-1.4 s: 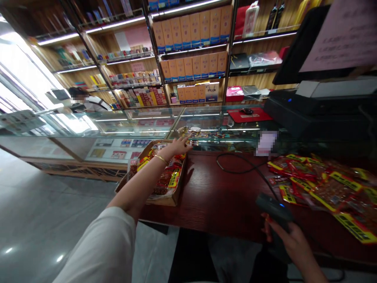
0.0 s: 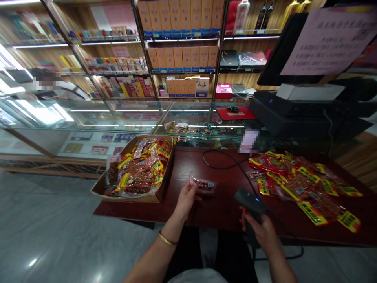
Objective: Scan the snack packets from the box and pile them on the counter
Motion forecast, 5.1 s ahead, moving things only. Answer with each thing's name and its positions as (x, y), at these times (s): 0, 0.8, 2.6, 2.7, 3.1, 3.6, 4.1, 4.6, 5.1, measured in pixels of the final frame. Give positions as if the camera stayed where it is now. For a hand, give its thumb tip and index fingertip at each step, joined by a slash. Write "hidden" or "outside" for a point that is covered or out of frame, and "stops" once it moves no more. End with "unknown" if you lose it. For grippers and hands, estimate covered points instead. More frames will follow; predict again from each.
black handheld barcode scanner: (251, 207) (235, 207) (251, 205) (251, 204) (249, 206) (251, 206) (245, 204) (241, 201) (245, 200)
small clear dark-red snack packet: (202, 186) (201, 186) (257, 173) stops
left hand: (200, 182)/(198, 183) (201, 184)/(200, 181) (165, 159)/(160, 151) (154, 166)/(146, 155) (152, 167)/(150, 163) (149, 164)/(152, 155) (204, 175)/(202, 174) (203, 177)/(204, 176) (207, 179)/(208, 177)
right hand: (244, 210)/(239, 211) (227, 212)/(230, 227) (247, 211)/(240, 212) (245, 211)/(239, 212) (243, 213)/(238, 214) (242, 213)/(237, 215) (239, 212)/(236, 215) (236, 208)/(236, 218) (240, 208)/(240, 219)

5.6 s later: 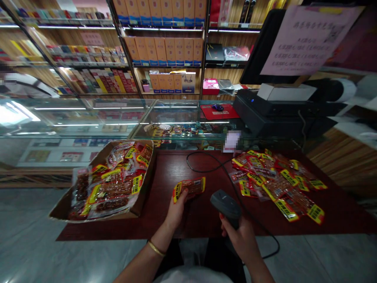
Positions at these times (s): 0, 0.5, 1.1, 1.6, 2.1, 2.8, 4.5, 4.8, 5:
black handheld barcode scanner: (226, 208) (250, 217) (262, 218) (262, 219) (227, 206) (225, 207) (217, 225) (216, 227) (219, 222)
yellow-edged red snack packet: (189, 189) (241, 173) hidden hidden hidden hidden hidden hidden hidden
left hand: (187, 189)/(189, 185) (249, 181)/(247, 161) (278, 201)/(285, 191) (271, 201)/(282, 181) (131, 180)/(121, 173) (112, 193)/(104, 174) (181, 191)/(186, 185) (185, 191)/(188, 187) (188, 190)/(192, 184)
right hand: (221, 216)/(221, 223) (245, 223)/(236, 220) (258, 226)/(246, 220) (256, 225)/(244, 220) (222, 209)/(218, 213) (221, 215)/(217, 216) (213, 236)/(212, 232) (214, 240)/(212, 233) (218, 236)/(215, 229)

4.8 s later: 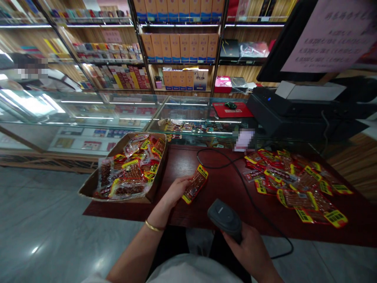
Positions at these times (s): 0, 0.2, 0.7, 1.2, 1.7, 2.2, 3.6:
black handheld barcode scanner: (225, 219) (228, 215) (257, 221) (226, 199) (225, 202) (227, 205) (228, 212)
yellow-edged red snack packet: (195, 184) (199, 183) (262, 186) (254, 184) stops
yellow-edged red snack packet: hidden hidden hidden hidden (134, 169) (160, 162) (186, 197)
left hand: (195, 183)/(199, 179) (199, 182)/(202, 177) (260, 188)/(262, 187) (147, 170)/(138, 160) (141, 173)/(131, 162) (156, 161)/(153, 157) (190, 174)/(205, 185)
right hand: (223, 230)/(220, 224) (227, 227)/(224, 221) (249, 229)/(247, 234) (221, 205)/(219, 214) (220, 209)/(217, 214) (221, 213)/(219, 220) (222, 225)/(225, 236)

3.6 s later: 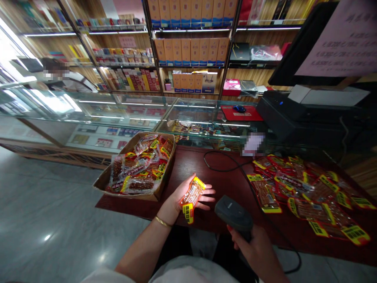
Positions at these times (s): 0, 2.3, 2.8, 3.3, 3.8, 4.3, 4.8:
black handheld barcode scanner: (234, 216) (249, 216) (248, 215) (251, 217) (251, 217) (246, 213) (228, 217)
yellow-edged red snack packet: (191, 198) (271, 202) stops
small clear dark-red snack packet: (137, 168) (137, 168) (137, 168) (137, 168) (137, 170) (182, 173) (203, 185)
right hand: (228, 228)/(230, 240) (242, 223)/(239, 222) (242, 221)/(239, 223) (243, 224)/(240, 225) (243, 226)/(240, 226) (240, 221)/(235, 221) (225, 228)/(225, 232)

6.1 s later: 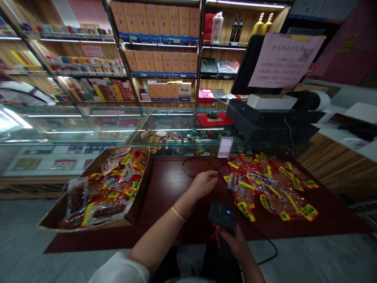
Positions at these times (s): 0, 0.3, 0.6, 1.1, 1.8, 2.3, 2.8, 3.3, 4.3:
black handheld barcode scanner: (223, 218) (221, 220) (219, 220) (219, 220) (219, 218) (214, 220) (214, 220) (207, 218) (236, 226)
clear dark-brown snack packet: (109, 211) (109, 211) (108, 214) (135, 184) (188, 196) (185, 193) (180, 192) (185, 194) (241, 181)
left hand: (216, 180)/(217, 176) (118, 188)/(117, 181) (107, 218)/(105, 202) (130, 194)/(133, 183) (185, 204)/(188, 195) (181, 196)/(185, 189) (181, 192)/(182, 191) (186, 198)/(184, 192) (236, 177)/(235, 174)
right hand: (217, 227)/(213, 227) (215, 231)/(213, 236) (213, 231)/(214, 240) (214, 229)/(212, 235) (214, 228)/(211, 232) (209, 231)/(210, 240) (209, 232)/(212, 242) (201, 231)/(205, 243) (229, 235)/(230, 247)

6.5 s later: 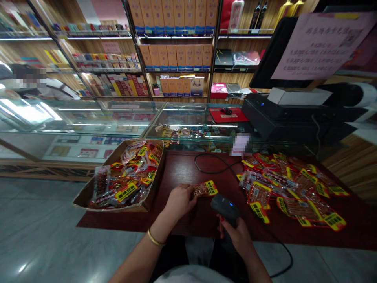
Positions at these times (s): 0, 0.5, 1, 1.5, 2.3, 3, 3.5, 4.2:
black handheld barcode scanner: (225, 210) (227, 216) (226, 223) (226, 219) (240, 212) (237, 215) stops
yellow-edged red snack packet: (203, 189) (193, 183) (194, 189) (202, 190) (270, 169) hidden hidden hidden
yellow-edged red snack packet: (124, 187) (124, 187) (124, 187) (124, 187) (124, 187) (126, 184) (176, 179) (192, 189)
left hand: (196, 197)/(195, 193) (187, 180)/(190, 187) (189, 184)/(188, 193) (197, 184)/(197, 192) (207, 169)/(207, 164) (132, 190)/(134, 186) (172, 176)/(172, 173) (190, 188)/(191, 185)
right hand: (220, 217)/(217, 221) (221, 226)/(223, 236) (222, 233)/(221, 236) (223, 228)/(224, 232) (234, 219)/(228, 220) (230, 221)/(227, 222) (230, 221)/(227, 222) (229, 226)/(232, 241)

